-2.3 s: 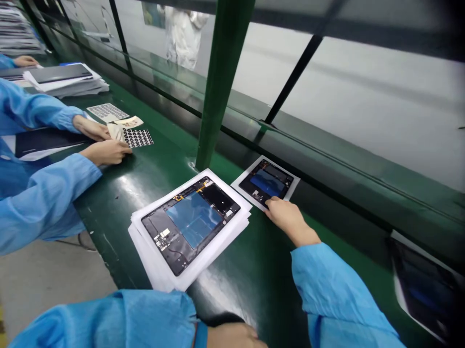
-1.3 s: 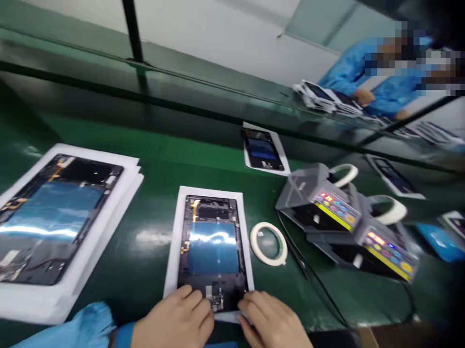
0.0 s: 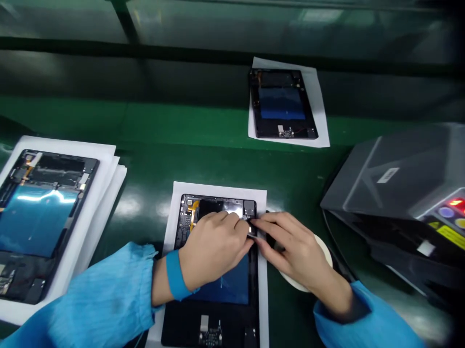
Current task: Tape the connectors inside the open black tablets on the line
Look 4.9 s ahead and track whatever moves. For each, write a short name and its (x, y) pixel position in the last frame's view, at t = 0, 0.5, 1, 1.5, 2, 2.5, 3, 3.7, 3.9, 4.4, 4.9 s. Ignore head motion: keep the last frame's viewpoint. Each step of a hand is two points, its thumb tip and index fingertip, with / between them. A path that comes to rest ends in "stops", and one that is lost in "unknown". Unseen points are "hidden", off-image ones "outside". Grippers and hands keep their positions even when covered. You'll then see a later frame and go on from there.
small piece of white tape: (251, 237) (248, 244) (246, 248) (245, 248) (250, 223) (251, 218) stops
small piece of white tape: hidden hidden hidden hidden hidden hidden hidden hidden outside outside (310, 291)
left hand: (251, 237)/(240, 236) (245, 223)/(239, 226) (245, 226)/(239, 228) (244, 225)/(239, 227) (242, 225)/(237, 229) (242, 225)/(237, 229) (243, 223)/(238, 228) (244, 222)/(238, 227) (242, 220)/(240, 224) (244, 217)/(242, 221) (199, 241)/(198, 224)
right hand: (260, 236)/(252, 225) (257, 243)/(250, 223) (254, 248)/(249, 225) (251, 245)/(249, 224) (257, 226)/(256, 217) (257, 222)/(255, 216) (256, 222)/(255, 216) (253, 227)/(252, 225) (256, 238)/(249, 219) outside (326, 314)/(316, 303)

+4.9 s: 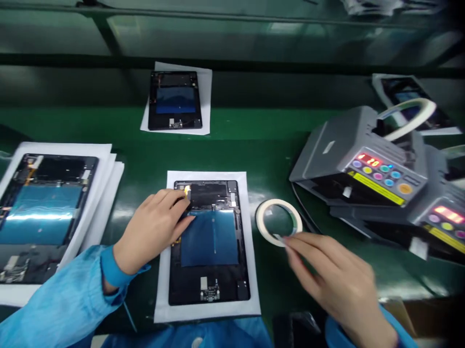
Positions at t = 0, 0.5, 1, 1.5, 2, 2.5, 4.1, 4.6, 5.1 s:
open black tablet on white sheet: (209, 241) (209, 241) (209, 241) (209, 241) (209, 241) (209, 241) (188, 240) (74, 221) (71, 208)
open black tablet on white sheet: (175, 100) (175, 100) (175, 100) (175, 100) (175, 100) (175, 100) hidden hidden (203, 248)
small piece of white tape: (233, 200) hidden hidden hidden hidden hidden hidden (112, 180) (113, 171)
small piece of white tape: (278, 238) (181, 189) (180, 191) (180, 192) (179, 193) hidden hidden hidden (69, 159)
left hand: (193, 216)/(191, 204) (186, 221)/(186, 196) (186, 221)/(186, 197) (186, 220)/(186, 197) (186, 221)/(183, 200) (185, 220)/(183, 198) (126, 221)/(131, 223) (50, 208)/(61, 203) (173, 319)/(168, 300)
right hand: (292, 253)/(283, 246) (190, 191)/(188, 186) (191, 195)/(189, 190) (191, 194)/(190, 190) (190, 197)/(189, 192) (195, 211)/(187, 200) unknown

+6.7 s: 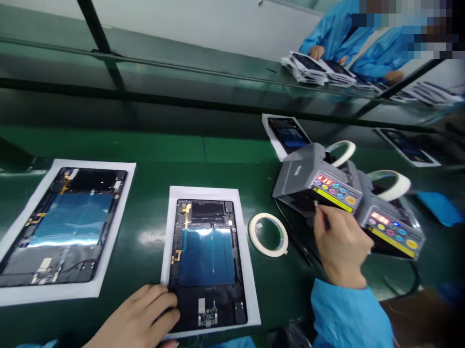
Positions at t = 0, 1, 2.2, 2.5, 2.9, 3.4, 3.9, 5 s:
small piece of white tape: (316, 204) (237, 216) (233, 217) stops
left hand: (181, 335)/(181, 323) (231, 219)/(227, 224) (230, 219)/(227, 225) (230, 218)/(227, 224) (230, 218)/(227, 225) (230, 218)/(231, 216) (230, 216)/(228, 216) outside
right hand: (320, 212)/(320, 207) (243, 217)/(239, 213) (239, 218)/(237, 214) (239, 218)/(236, 217) (238, 223)/(234, 218) (238, 234)/(234, 215) (280, 254)/(276, 243) unknown

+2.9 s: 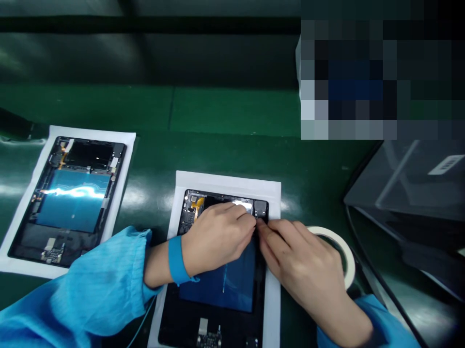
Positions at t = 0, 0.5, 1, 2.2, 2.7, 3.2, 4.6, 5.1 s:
small piece of white tape: (221, 205) (168, 180) (110, 153) stops
small piece of white tape: hidden hidden outside hidden (202, 204) (201, 200) (209, 201) (202, 203)
left hand: (253, 226)/(246, 232) (252, 226)/(256, 221) (253, 219)/(250, 219) outside (194, 240)/(195, 210) (193, 240)/(197, 210) (193, 237)/(196, 211) (161, 271)/(166, 273)
right hand: (264, 234)/(260, 223) (262, 251)/(261, 222) (329, 300)/(330, 290) unknown

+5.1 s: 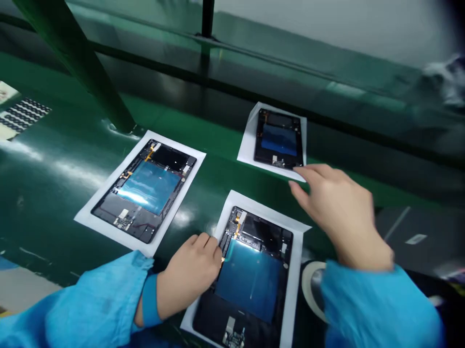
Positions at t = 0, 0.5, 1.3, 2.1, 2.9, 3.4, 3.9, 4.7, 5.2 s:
open black tablet on white sheet: (246, 280) (257, 271) (154, 174) stops
open black tablet on white sheet: (279, 139) (265, 146) (253, 268) stops
small piece of white tape: (243, 217) (256, 220) (161, 135) stops
small piece of white tape: hidden hidden (443, 298) (452, 296) (298, 245) (298, 250) (293, 250) (299, 232) (297, 229)
left hand: (206, 259)/(210, 263) (232, 263)/(232, 240) (162, 203)/(168, 175) (222, 320)/(232, 324) (289, 243)/(279, 239) (292, 234)/(282, 236) (292, 234)/(283, 235) (287, 232)/(279, 233) (287, 233)/(279, 234)
right hand: (294, 188)/(297, 174) (271, 175)/(270, 176) (256, 345)/(243, 337) (443, 306)/(448, 307) (299, 249)/(292, 235) (300, 252)/(292, 234) (296, 254)/(292, 236) (302, 238)/(301, 228) (300, 235)/(299, 230)

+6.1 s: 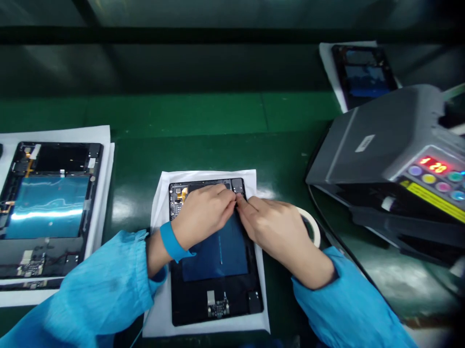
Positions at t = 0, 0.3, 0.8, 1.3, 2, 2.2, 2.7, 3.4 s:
small piece of white tape: hidden outside outside (314, 263) (163, 193) (165, 195) stops
right hand: (243, 206)/(238, 198) (314, 247)/(330, 228) (437, 267)/outside (312, 261)/(309, 252) (188, 196)/(184, 190) stops

